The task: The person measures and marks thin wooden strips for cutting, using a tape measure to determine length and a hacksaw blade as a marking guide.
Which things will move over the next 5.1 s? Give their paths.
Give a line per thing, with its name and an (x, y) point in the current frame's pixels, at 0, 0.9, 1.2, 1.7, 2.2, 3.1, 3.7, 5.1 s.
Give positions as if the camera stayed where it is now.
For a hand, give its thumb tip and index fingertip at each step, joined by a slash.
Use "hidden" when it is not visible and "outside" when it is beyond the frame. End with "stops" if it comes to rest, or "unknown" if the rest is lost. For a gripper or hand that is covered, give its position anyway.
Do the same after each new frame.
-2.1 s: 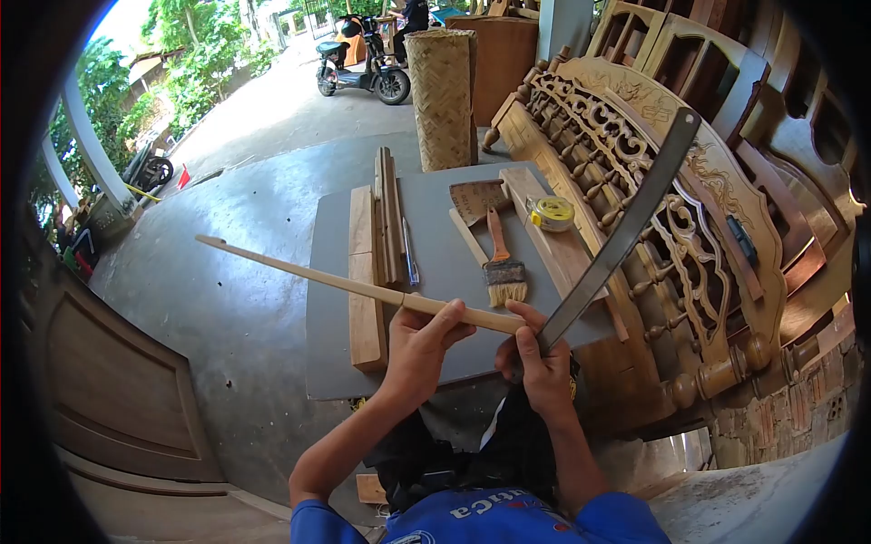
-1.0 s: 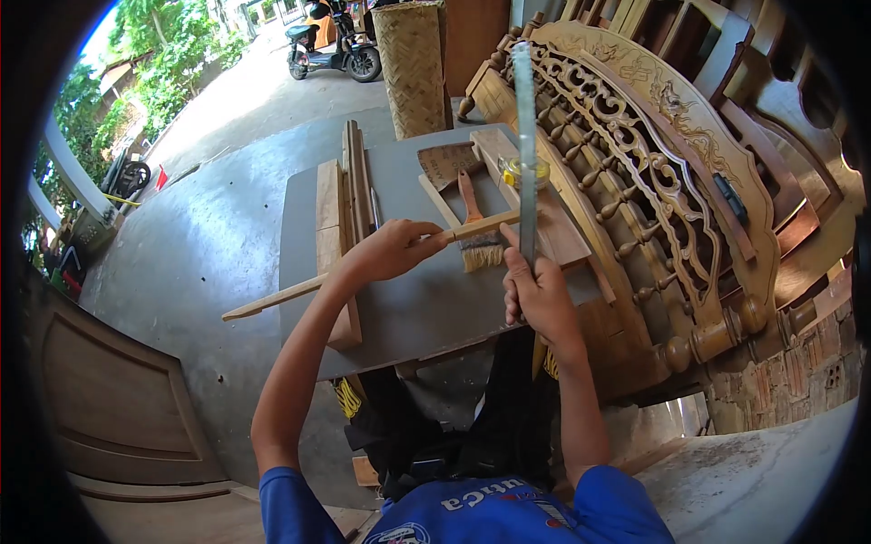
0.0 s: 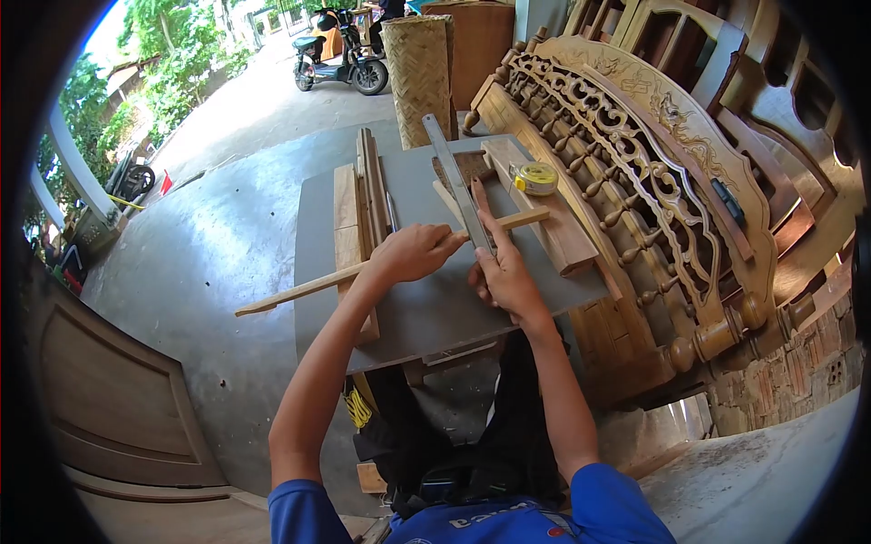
long thin wooden strip: (397, 258) (307, 289) (307, 289) (307, 289) (405, 254) (391, 259) stops
hacksaw blade: (460, 193) (500, 228) (552, 190) (508, 244) (512, 216) (458, 178) (452, 194) (443, 184)
left hand: (463, 238)/(437, 250) (513, 243)/(506, 224) (553, 211)/(531, 226) (499, 192)/(497, 147) (457, 237)/(446, 247) (464, 235)/(438, 247) (457, 236)/(440, 244) (448, 228)/(434, 234)
right hand: (479, 253)/(481, 217) (637, 287)/(578, 253) (543, 307)/(553, 256) (526, 309)/(508, 314) (520, 287)/(493, 296) (478, 251)/(480, 200) (483, 282)/(483, 222) (468, 228)/(465, 184)

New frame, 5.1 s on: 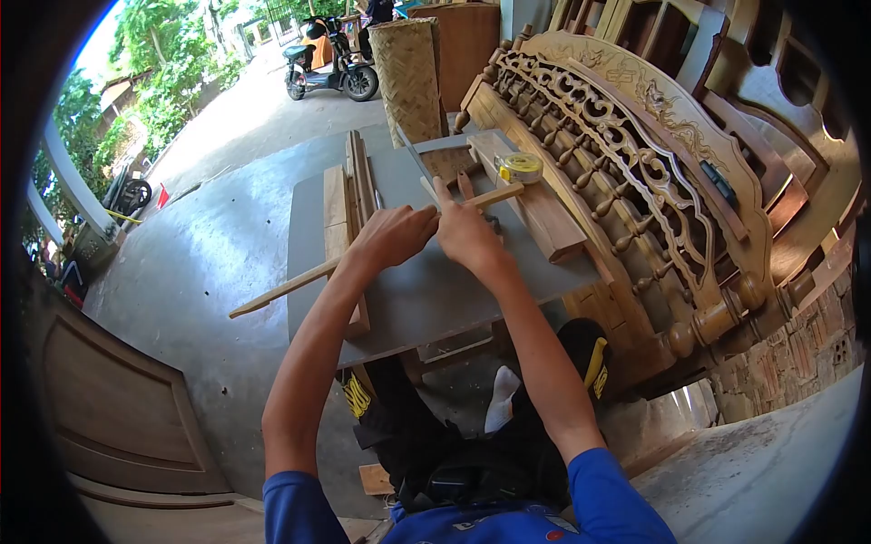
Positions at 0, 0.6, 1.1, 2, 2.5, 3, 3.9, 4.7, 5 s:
long thin wooden strip: (381, 246) (379, 240) (368, 243) (363, 246) (351, 253) (375, 241) (374, 229) (389, 219) (381, 219)
hacksaw blade: (427, 177) (427, 167) (430, 160) (431, 185) (430, 186) (429, 191) (419, 175) (444, 174) (459, 215)
yellow tape measure: (520, 167) (520, 167) (520, 167) (510, 162) (260, 215) (285, 211) (303, 227) stops
left hand: (433, 220)/(421, 226) (437, 224)/(433, 213) (448, 202)/(438, 226) (452, 200)/(424, 242) (448, 210)/(431, 240) (449, 197)/(420, 239) (419, 226)/(408, 220) (431, 207)/(420, 209) (420, 202)/(412, 204)
right hand: (454, 218)/(449, 176) (451, 237)/(449, 183) (450, 236)/(460, 183) (493, 175)/(508, 151) (266, 231)/(265, 199) (286, 254)/(279, 218) (437, 216)/(436, 177) (461, 224)/(461, 184) (488, 295)/(492, 247)

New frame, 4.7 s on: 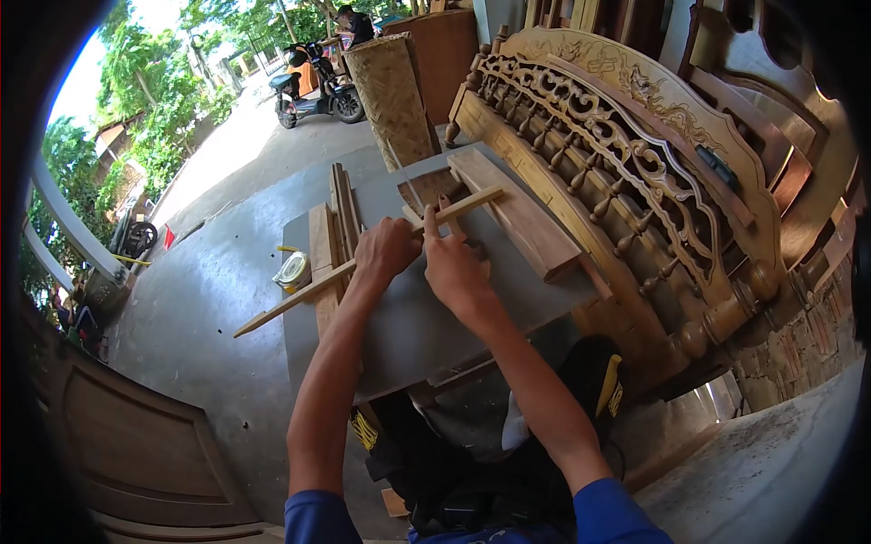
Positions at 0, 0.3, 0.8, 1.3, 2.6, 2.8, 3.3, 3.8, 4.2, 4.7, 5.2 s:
long thin wooden strip: (374, 254) (366, 255) (361, 256) (362, 256) (356, 234) (360, 235) (350, 250) stops
hacksaw blade: (419, 205) (436, 249) (442, 257) (409, 207) (500, 289) (560, 130) (508, 153) (459, 145) (411, 188) (399, 193) (458, 283)
wide reddish wooden plank: (517, 212) (517, 212) (517, 212) (517, 212) (517, 212) (517, 212) (504, 208) (474, 223) (492, 228) stops
left hand: (413, 239)/(403, 241) (402, 235)/(395, 236) (399, 237)/(396, 239) (399, 234)/(395, 238) (419, 213)/(401, 205) (400, 209)/(388, 204) (413, 214)/(397, 223) (409, 219)/(403, 224) (408, 221)/(404, 227) (409, 224)/(404, 229) (414, 222)/(412, 226)
right hand: (442, 255)/(438, 212) (474, 329)/(474, 279) (475, 328)/(473, 286) (437, 256)/(431, 214) (534, 358)/(539, 328) (573, 265)/(577, 260) (506, 186)/(517, 196) (473, 199)/(481, 204) (434, 235)/(440, 216) (436, 244)/(423, 198) (510, 376)/(491, 312)

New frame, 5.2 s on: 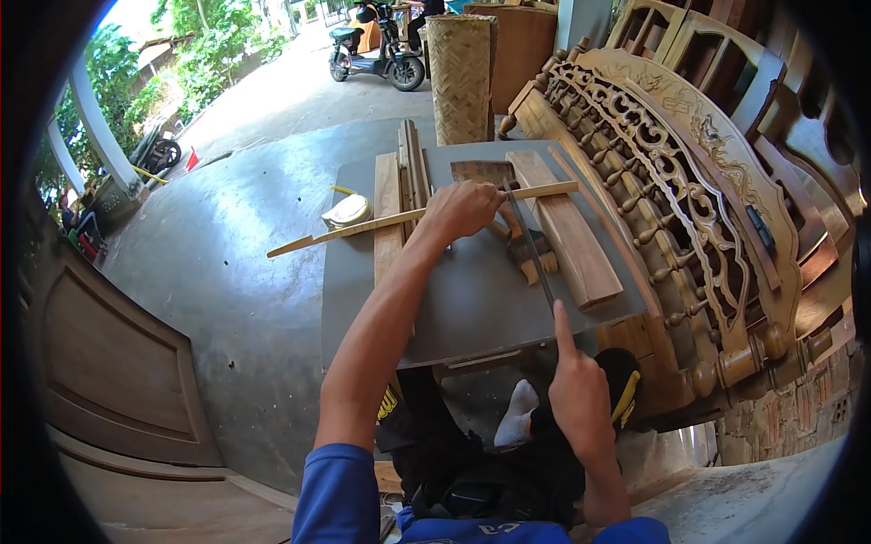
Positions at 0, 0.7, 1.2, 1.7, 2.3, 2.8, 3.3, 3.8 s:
hacksaw blade: (539, 268) (499, 171) (507, 185) (555, 268) (485, 168) (484, 161) (536, 264) (483, 158)
left hand: (495, 198)/(489, 201) (495, 202)/(486, 205) (502, 200)/(487, 204) (494, 194)/(485, 199) (488, 194)/(476, 200) (483, 190)/(466, 203) (481, 180)/(467, 199) (482, 190)/(468, 205)
right hand: (566, 370)/(566, 304) (521, 223)/(518, 182) (534, 249)/(528, 202) (591, 367)/(583, 302) (509, 212)/(501, 177) (495, 200)/(497, 169) (556, 364)/(559, 300) (497, 200)/(499, 169)

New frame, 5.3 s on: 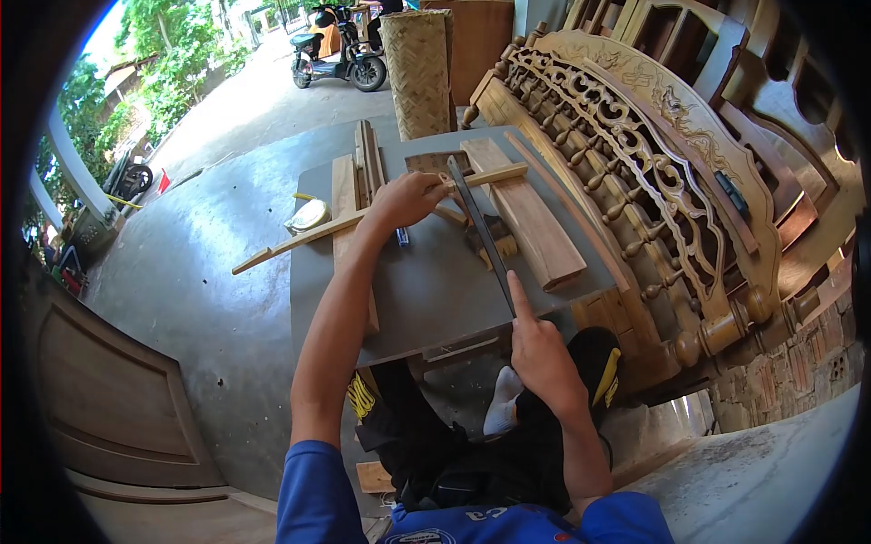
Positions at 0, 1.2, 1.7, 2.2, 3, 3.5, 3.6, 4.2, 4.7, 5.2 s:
hacksaw blade: (493, 252) (468, 207) (431, 156) (459, 203) (437, 164) (441, 163) (454, 185) (463, 199) (456, 183) (437, 152)
right hand: (523, 336)/(520, 274) (508, 274)/(495, 226) (458, 192)/(446, 161) (517, 275)/(493, 229) (472, 207)/(454, 170) (480, 220)/(464, 179) (501, 271)/(484, 212) (504, 288)/(493, 231) (487, 259)/(480, 206) (459, 197)/(453, 159)

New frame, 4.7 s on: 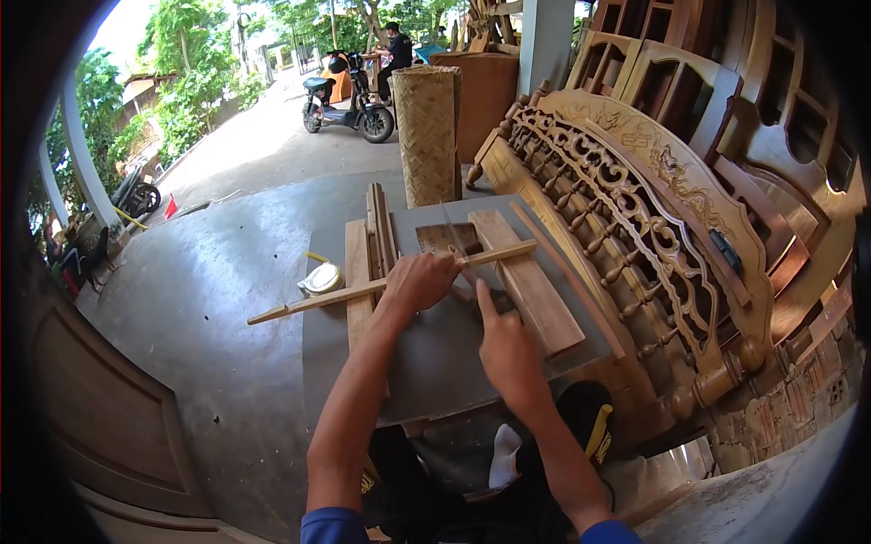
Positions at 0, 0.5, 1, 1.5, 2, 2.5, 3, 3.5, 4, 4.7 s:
hacksaw blade: (467, 261) (449, 227) (449, 235) (451, 236) (457, 247) (508, 332) (442, 247) (473, 270) (496, 308) (465, 261)
left hand: (459, 265)/(444, 272) (453, 267)/(441, 271) (457, 267)/(441, 275) (456, 269)/(444, 274) (458, 266)/(442, 274) (458, 264)/(441, 270) (439, 257)/(423, 264) (459, 266)/(444, 273) (463, 265)/(444, 273) (454, 266)/(442, 269)
right hand: (493, 333)/(489, 283) (468, 272)/(464, 235) (469, 268)/(459, 232) (476, 285)/(469, 245) (486, 300)/(476, 257) (542, 416)/(538, 363) (474, 294)/(467, 253) (502, 342)/(497, 292) (530, 404)/(524, 348) (486, 315)/(484, 273)

